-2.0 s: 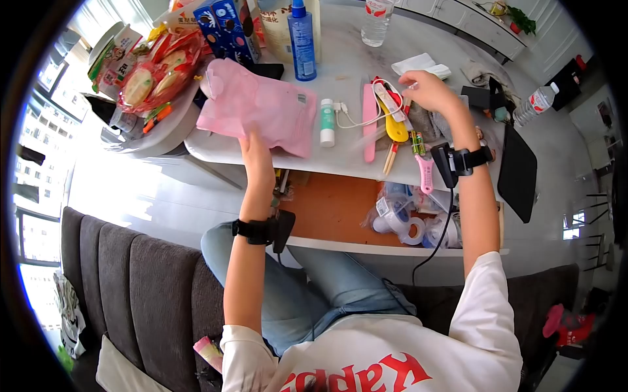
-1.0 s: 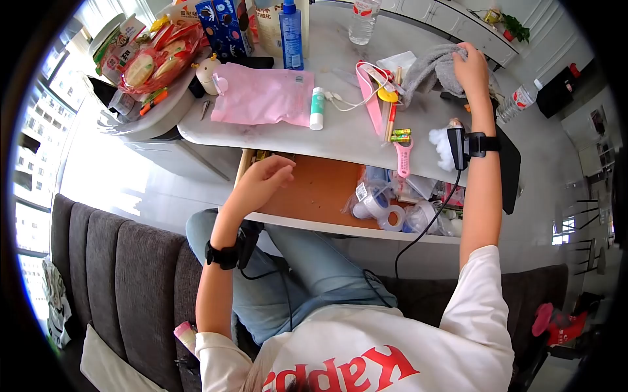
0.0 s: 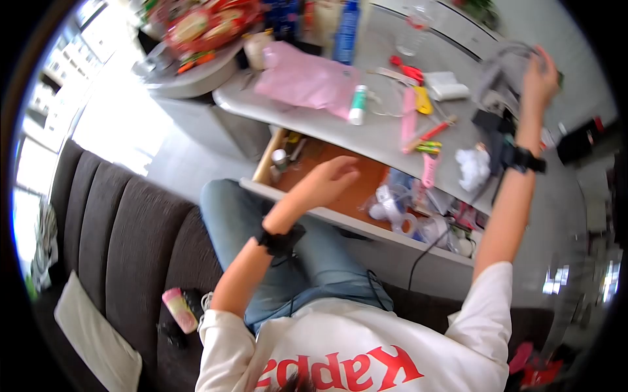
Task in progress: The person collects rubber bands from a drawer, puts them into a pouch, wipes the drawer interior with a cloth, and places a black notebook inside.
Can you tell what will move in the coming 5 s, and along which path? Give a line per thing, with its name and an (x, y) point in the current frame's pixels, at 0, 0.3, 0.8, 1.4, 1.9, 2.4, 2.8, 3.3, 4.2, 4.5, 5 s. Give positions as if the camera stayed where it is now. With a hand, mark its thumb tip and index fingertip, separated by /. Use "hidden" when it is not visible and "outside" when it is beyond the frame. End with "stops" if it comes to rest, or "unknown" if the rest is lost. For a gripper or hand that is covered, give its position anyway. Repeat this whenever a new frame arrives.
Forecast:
grey cloth: (503, 76) (439, 103) (365, 216) (345, 171) (318, 201) (347, 168) (338, 179) (337, 181) (334, 193) (346, 221) (361, 228)
left hand: (357, 177)/(356, 161) (386, 219)/(328, 135) (353, 236)/(350, 235) (306, 226)/(301, 215) (305, 228)/(303, 215) (306, 226)/(306, 209) stops
right hand: (533, 52)/(536, 46) (533, 100)/(533, 70) (363, 224)/(358, 195) (347, 176)/(348, 155) (326, 212)/(312, 194) (354, 178)/(348, 161) (344, 191)/(331, 172) (345, 194)/(328, 178) (341, 190)/(325, 179) (346, 214)/(340, 205) (372, 232)/(367, 216)

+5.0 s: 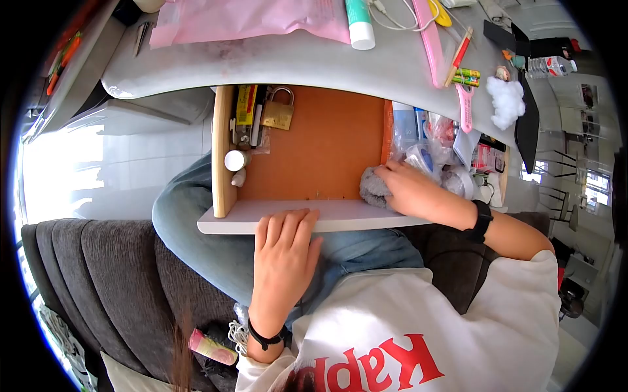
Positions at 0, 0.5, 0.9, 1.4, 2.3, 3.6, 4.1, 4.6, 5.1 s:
grey cloth: (375, 187) (325, 187) (326, 168) (299, 178) (299, 167) (144, 193) (372, 161) (364, 183) (307, 174)
left hand: (316, 240)/(314, 213) (294, 244)/(298, 229) (277, 240)/(280, 229) (275, 239)/(278, 227) (276, 223)/(279, 211) (131, 251)/(144, 209) (248, 217)/(242, 194) (274, 223)/(275, 219) (277, 222)/(274, 217)
right hand: (394, 194)/(381, 172) (342, 192)/(325, 174) (345, 181)/(314, 151) (327, 187)/(287, 190) (290, 195)/(280, 194) (143, 232)/(112, 173) (369, 154)/(364, 108) (365, 166)/(353, 146) (335, 197)/(286, 194)

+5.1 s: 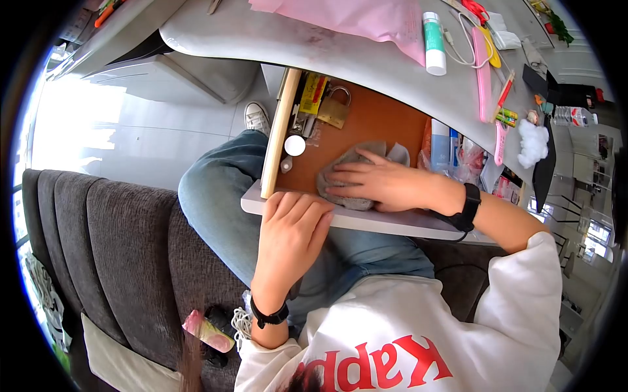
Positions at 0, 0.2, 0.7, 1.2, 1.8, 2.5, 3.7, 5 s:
grey cloth: (353, 174) (355, 165) (340, 148) (386, 173) (186, 178) (243, 220) (555, 177) (550, 150)
black notebook: (544, 171) (544, 171) (544, 171) (544, 171) (544, 171) (544, 171) (544, 171) (596, 212)
left hand: (328, 215)/(327, 209) (327, 212)/(328, 209) (330, 208)/(327, 208) (337, 221)/(329, 196) (193, 257)/(216, 207) (211, 252)/(222, 196) (439, 223)/(439, 197) (420, 250)/(419, 233)
right hand: (374, 202)/(331, 190) (358, 196)/(322, 193) (324, 193)/(298, 188) (410, 214)/(391, 169) (203, 258)/(220, 177) (350, 287)/(382, 203) (559, 184)/(557, 175) (600, 239)/(593, 238)

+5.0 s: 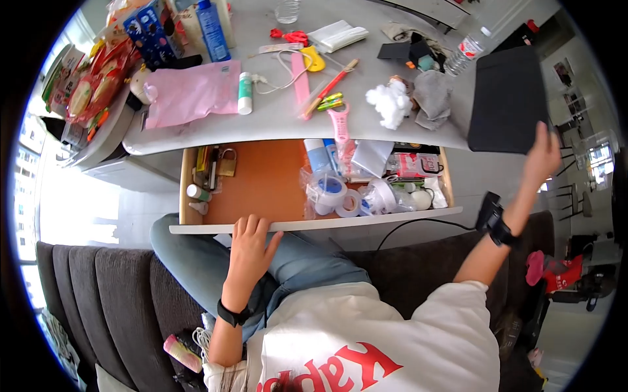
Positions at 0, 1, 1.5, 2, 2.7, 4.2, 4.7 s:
black notebook: (508, 102) (266, 186) (257, 183) (260, 186) (282, 207) (241, 247) (239, 265)
left hand: (279, 235)/(270, 221) (212, 218)/(220, 213) (229, 216)/(212, 204) (230, 231)/(216, 202) (216, 208)/(218, 193) (186, 250)/(179, 231) (190, 272)/(184, 258)
right hand: (541, 122)/(537, 132) (312, 186)/(301, 193) (291, 199)/(305, 207) (291, 204)/(305, 206) (334, 182)/(320, 185) (298, 214)/(303, 231) (230, 180)/(226, 152)

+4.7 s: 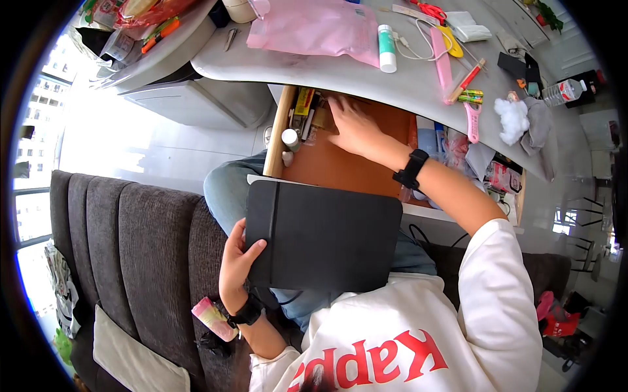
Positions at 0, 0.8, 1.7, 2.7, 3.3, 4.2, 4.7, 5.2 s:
brass padlock: (322, 116) (388, 136) (421, 67) stops
grey fork: hidden hidden hidden (315, 142) (424, 40) stops
green and white glue stick: (290, 139) (290, 139) (290, 139) (290, 139) (290, 139) (290, 139) (295, 133) (476, 48)
left hand: (265, 240)/(257, 220) (260, 239)/(259, 225) (261, 238)/(259, 222) (260, 237)/(257, 220) (260, 237)/(259, 221) (291, 236)/(270, 203) (290, 156)/(283, 150) (284, 162)/(279, 159)
right hand: (332, 137)/(334, 104) (394, 158)/(395, 129) (358, 130)/(347, 117) (335, 133)/(332, 131) (373, 129)/(369, 124) (418, 53)/(418, 42) (294, 144)/(292, 127) (478, 59)/(485, 47)

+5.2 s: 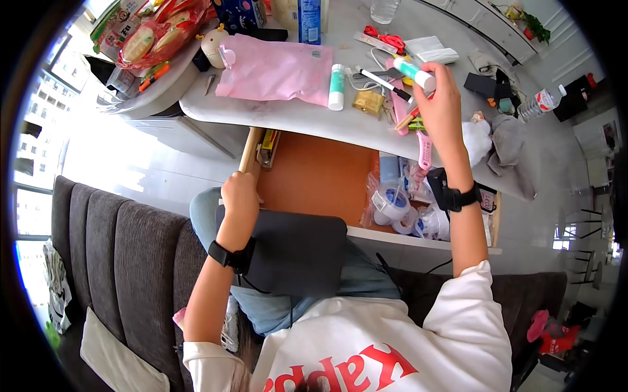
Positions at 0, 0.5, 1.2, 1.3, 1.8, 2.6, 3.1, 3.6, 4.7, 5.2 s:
green and white glue stick: (414, 74) (436, 96) stops
small white tube: hidden hidden (279, 160) (344, 121) (415, 72) stops
yellow box and metal tool bunch: (268, 143) (268, 143) (268, 143) (268, 143) (268, 143) (268, 143) (267, 140) (274, 141) (277, 145) (280, 170)
left hand: (251, 193)/(247, 189) (248, 195)/(245, 188) (250, 189)/(243, 179) (247, 192)/(241, 178) (247, 193)/(242, 178) (246, 196)/(243, 182) stops
right hand: (418, 85)/(424, 71) (361, 133)/(361, 123) (278, 175)/(289, 167) (326, 121)/(344, 124) (303, 147)/(314, 142) (272, 148)/(281, 154) (261, 167)/(270, 170) (277, 164)/(284, 163) (288, 167)/(296, 166) (314, 190)/(318, 184)

